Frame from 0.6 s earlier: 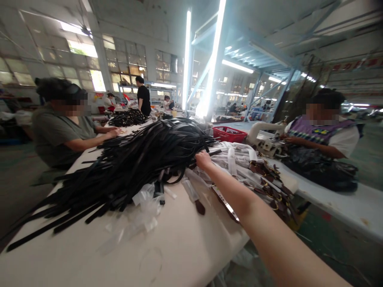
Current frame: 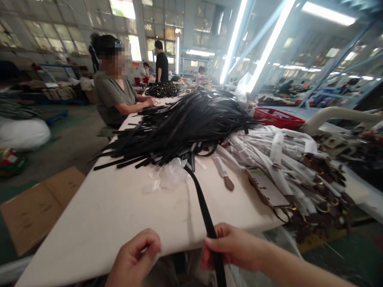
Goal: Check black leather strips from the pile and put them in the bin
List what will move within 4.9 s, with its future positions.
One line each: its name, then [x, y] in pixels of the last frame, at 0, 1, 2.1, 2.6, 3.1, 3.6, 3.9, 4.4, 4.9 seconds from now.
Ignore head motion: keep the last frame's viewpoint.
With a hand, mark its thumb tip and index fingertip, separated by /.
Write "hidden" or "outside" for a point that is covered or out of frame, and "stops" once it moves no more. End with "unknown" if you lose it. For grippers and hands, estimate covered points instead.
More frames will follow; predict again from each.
black leather strip: [206, 219] [209, 216] [179, 236] outside outside [136, 277] [97, 266] outside outside
clear plastic sleeve: hidden [151, 275] [142, 272] hidden hidden hidden hidden hidden hidden
left hand: [161, 241]/[157, 260] [149, 264]/[139, 282] [143, 260]/[142, 276] [137, 283]/outside outside outside outside outside outside
right hand: [204, 240]/[205, 261] [181, 235]/[182, 229] [166, 230]/[163, 244] outside outside outside [96, 264]/[117, 274] [29, 286]/outside [54, 266]/outside

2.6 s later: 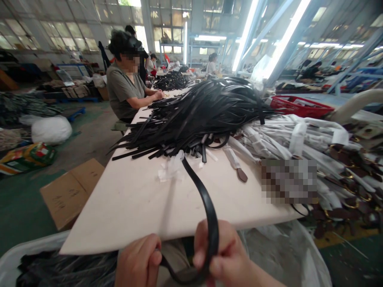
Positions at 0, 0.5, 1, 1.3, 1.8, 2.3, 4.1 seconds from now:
black leather strip: [206, 263] outside [157, 248] [123, 237] [96, 270] [67, 280] hidden
left hand: [157, 254]/[157, 259] outside/[173, 272] [119, 263]/[136, 271] [83, 268]/[106, 266] outside/[103, 269] outside/[95, 275] [151, 206]/[150, 191]
right hand: [211, 263]/[197, 266] outside [125, 276]/[142, 275] [124, 234]/[141, 245] [75, 245]/[111, 252] [91, 233]/[108, 252] [175, 191]/[174, 196]

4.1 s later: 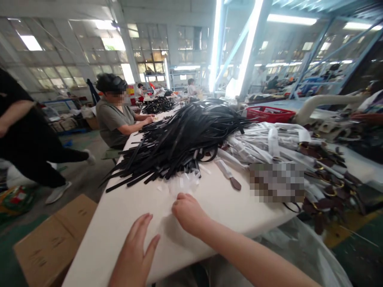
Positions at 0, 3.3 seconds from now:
clear plastic sleeve: [180, 189] [163, 232]
left hand: [154, 235]/[151, 218] [170, 263]/[169, 267]
right hand: [176, 213]/[176, 219] [204, 259]/[194, 245]

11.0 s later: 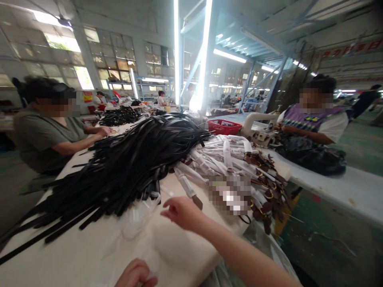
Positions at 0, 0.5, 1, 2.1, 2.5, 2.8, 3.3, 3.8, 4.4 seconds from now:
black leather strip: hidden hidden [178, 212] [199, 208] [199, 210] [199, 216] [203, 226] [188, 243] [172, 271]
right hand: [161, 217]/[162, 211] [163, 151]/[163, 153] [173, 202]/[178, 211] [204, 195]/[202, 199] [203, 198]/[201, 203] [201, 205]/[201, 210] [210, 209]/[207, 214] [179, 248]/[171, 238] [176, 245]/[168, 249]

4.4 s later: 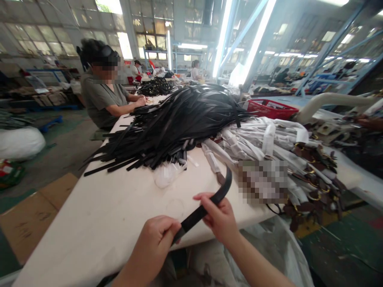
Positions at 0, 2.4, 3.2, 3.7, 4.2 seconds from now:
clear plastic sleeve: hidden [163, 177] [164, 182] [131, 208] [57, 263]
left hand: [179, 221]/[178, 245] [107, 212]/[109, 210] [156, 202]/[159, 208] unknown
right hand: [201, 201]/[192, 202] [211, 179]/[212, 176] [170, 211]/[162, 194] [197, 180]/[198, 184] outside/[127, 276]

